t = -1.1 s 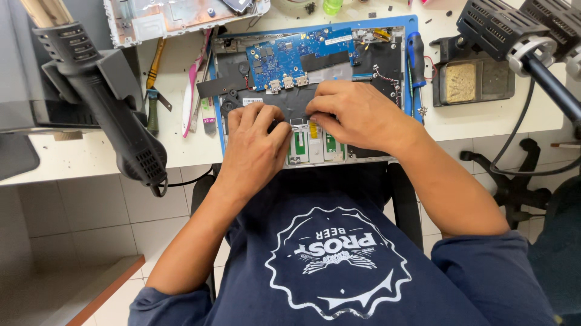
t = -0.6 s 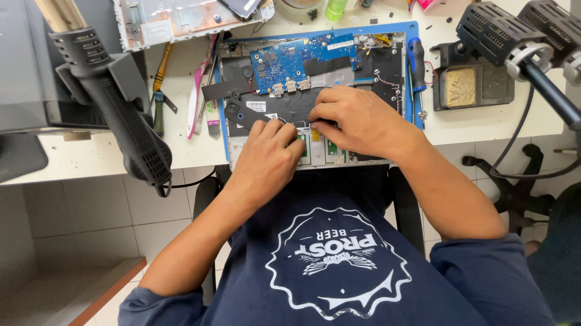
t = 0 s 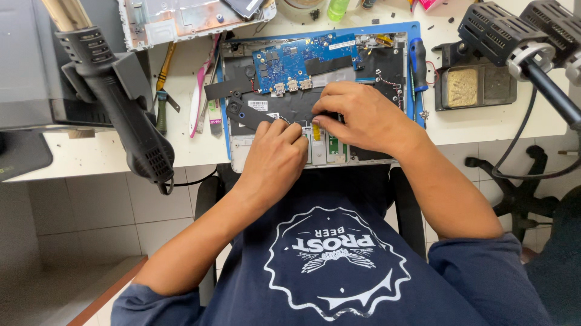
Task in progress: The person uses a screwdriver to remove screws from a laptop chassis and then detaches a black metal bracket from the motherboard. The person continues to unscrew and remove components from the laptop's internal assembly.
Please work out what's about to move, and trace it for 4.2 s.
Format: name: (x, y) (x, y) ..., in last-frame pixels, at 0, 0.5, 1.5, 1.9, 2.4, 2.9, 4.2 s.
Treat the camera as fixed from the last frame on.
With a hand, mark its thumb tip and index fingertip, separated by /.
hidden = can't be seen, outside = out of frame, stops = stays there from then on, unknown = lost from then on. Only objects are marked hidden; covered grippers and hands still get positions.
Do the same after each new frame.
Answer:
left hand: (301, 146)/(296, 152) (300, 147)/(297, 151) (301, 142)/(295, 145) (298, 119)/(294, 121) (299, 108)/(294, 109) (303, 106)/(299, 109) (310, 128)/(308, 128)
right hand: (317, 119)/(318, 116) (316, 119)/(320, 113) (320, 116)/(321, 112) (324, 112)/(320, 113) (330, 135)/(328, 130) (337, 128)/(337, 130) (337, 129)/(337, 124)

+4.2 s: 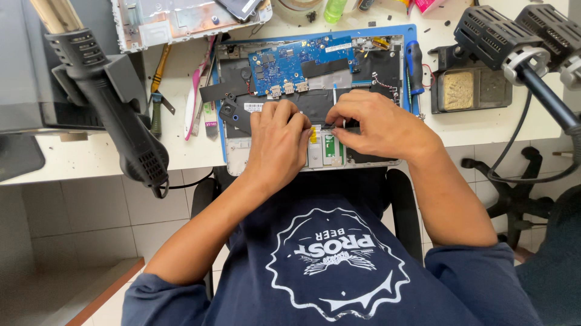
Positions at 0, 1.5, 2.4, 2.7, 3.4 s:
left hand: (307, 130)/(305, 130) (307, 132)/(306, 128) (299, 123)/(301, 120) (289, 130)/(285, 129) (305, 120)/(302, 123)
right hand: (334, 131)/(334, 126) (324, 131)/(321, 124) (319, 129)/(324, 128) (324, 133)/(327, 134) (342, 111)/(340, 110)

